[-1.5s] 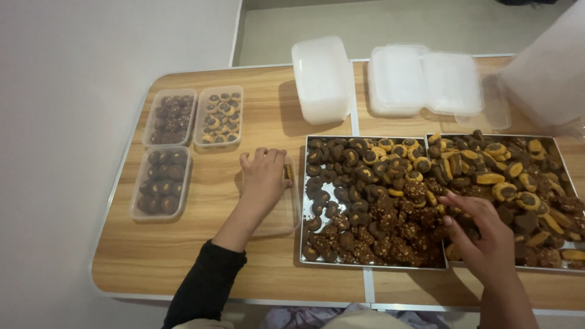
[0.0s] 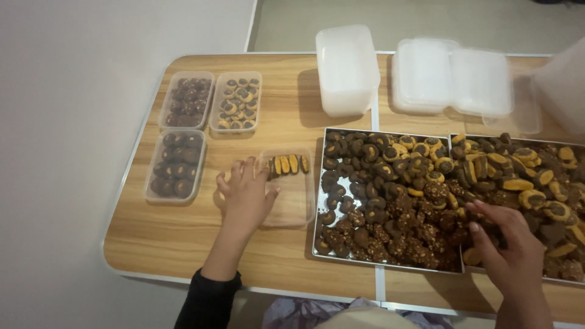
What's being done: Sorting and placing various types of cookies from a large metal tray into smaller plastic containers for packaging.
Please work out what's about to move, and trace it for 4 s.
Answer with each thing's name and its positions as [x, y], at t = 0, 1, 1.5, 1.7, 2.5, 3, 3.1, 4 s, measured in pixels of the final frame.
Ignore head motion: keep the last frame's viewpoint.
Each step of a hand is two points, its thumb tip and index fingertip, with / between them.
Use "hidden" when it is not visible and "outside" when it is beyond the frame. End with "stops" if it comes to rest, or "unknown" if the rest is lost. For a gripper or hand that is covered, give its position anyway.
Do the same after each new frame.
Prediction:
thin oblong yellow and chocolate cookie: [304, 164] [304, 164] [306, 175] [301, 194] stops
left hand: [277, 188]/[267, 173] [295, 181]/[294, 157] [307, 186]/[308, 168] [294, 192]/[288, 169] [290, 191]/[284, 167] [285, 190]/[282, 172] [286, 190]/[281, 171] [304, 185]/[305, 164]
right hand: [474, 224]/[477, 203] [474, 223]/[474, 206] [478, 223]/[479, 206] [480, 223]/[481, 206] [479, 222]/[479, 206] [480, 221]/[481, 207] [479, 221]/[480, 207] [463, 225]/[463, 206]

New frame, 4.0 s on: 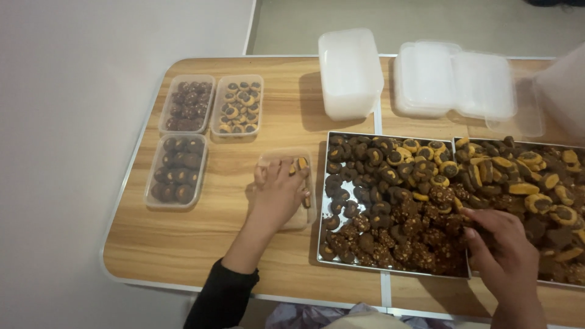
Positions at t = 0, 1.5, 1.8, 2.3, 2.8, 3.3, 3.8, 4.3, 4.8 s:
oblong yellow and chocolate cookie: [292, 167] hidden hidden hidden hidden [285, 177] [284, 175] stops
left hand: [307, 192]/[308, 170] [302, 178]/[294, 146] [302, 183]/[302, 169] [303, 185]/[300, 168] [300, 185]/[301, 177] [297, 184]/[297, 166] [301, 181]/[298, 171] [294, 180]/[297, 168] [279, 190]/[269, 153]
right hand: [468, 231]/[467, 213] [466, 228]/[465, 209] [469, 227]/[469, 211] [471, 227]/[470, 211] [472, 229]/[471, 213] [472, 229]/[472, 213] [472, 229]/[472, 216] [474, 231]/[474, 216] [482, 231]/[486, 214]

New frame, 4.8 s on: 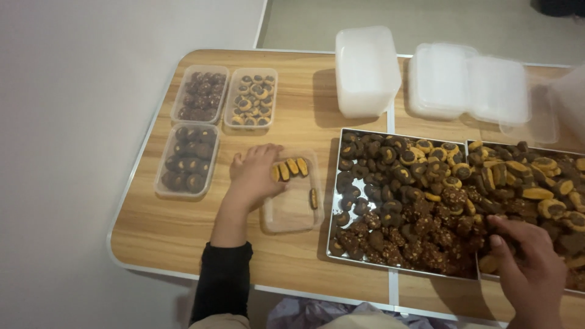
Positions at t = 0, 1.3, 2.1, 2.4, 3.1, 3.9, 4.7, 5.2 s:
oblong yellow and chocolate cookie: [275, 173] hidden hidden [291, 165] stops
oblong yellow and chocolate cookie: [292, 167] [296, 167] [305, 166] [310, 166] [310, 166] [317, 161] [313, 166] [311, 165]
left hand: [289, 186]/[281, 148] [301, 177]/[296, 146] [311, 174]/[302, 144] [316, 197]/[308, 192] [310, 207]/[317, 195] [290, 182]/[320, 165] [295, 175]/[313, 168] [282, 172]/[278, 146]

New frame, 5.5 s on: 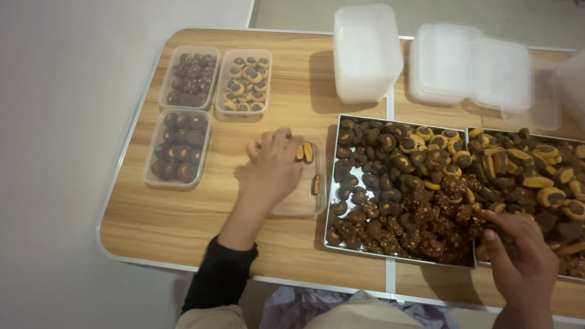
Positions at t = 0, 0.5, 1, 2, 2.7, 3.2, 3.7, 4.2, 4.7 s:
thin oblong yellow and chocolate cookie: [316, 185] [316, 185] [317, 177] [315, 172] [311, 180] [316, 183] [316, 177] [317, 164] [315, 156]
left hand: [301, 164]/[302, 142] [321, 193]/[311, 184] [321, 191]/[310, 179] [315, 180]/[312, 177] [288, 180]/[308, 176] [307, 181]/[318, 179] [319, 191]/[317, 185] [317, 176]/[312, 170] [312, 169]/[312, 122]

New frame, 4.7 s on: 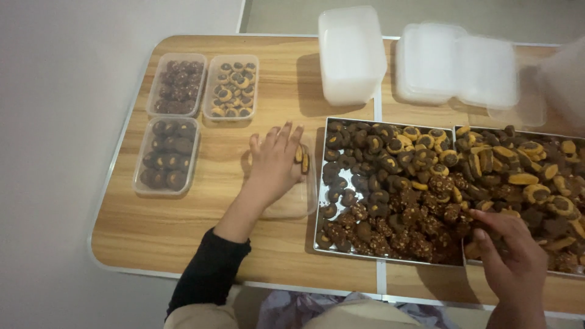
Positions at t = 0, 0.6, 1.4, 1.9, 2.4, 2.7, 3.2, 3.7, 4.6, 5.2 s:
oblong yellow-topped chocolate cookie: hidden hidden hidden hidden hidden hidden hidden hidden [509, 184] [552, 168]
left hand: [302, 173]/[300, 126] [309, 169]/[310, 126] [278, 156]/[262, 120] [285, 163]/[275, 133] [290, 152]/[277, 131] [287, 151]/[264, 122] [267, 151]/[254, 129] [302, 185]/[292, 162] [327, 207]/[321, 203] [325, 207]/[318, 203]
right hand: [478, 231]/[477, 215] [482, 230]/[480, 214] [485, 229]/[484, 211] [479, 229]/[480, 213] [483, 232]/[482, 216] [509, 232]/[512, 216] [569, 220]/[574, 203] [520, 188]/[526, 167] [507, 193]/[513, 179] [540, 179]/[563, 149]

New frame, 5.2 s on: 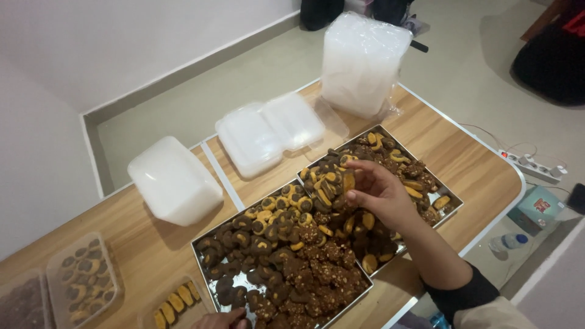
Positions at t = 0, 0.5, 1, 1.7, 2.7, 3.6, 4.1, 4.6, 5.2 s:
oblong yellow-topped chocolate cookie: [349, 183] [349, 187] [350, 182] [353, 182] [333, 210] [289, 267] [284, 300] outside outside
right hand: [349, 195]/[345, 167] [351, 191]/[345, 169] [349, 194]/[347, 167] [358, 186]/[356, 166] [339, 211]/[335, 204] [299, 271]/[287, 259] [302, 288]/[289, 279] [314, 266]/[300, 259] [331, 228]/[321, 222]

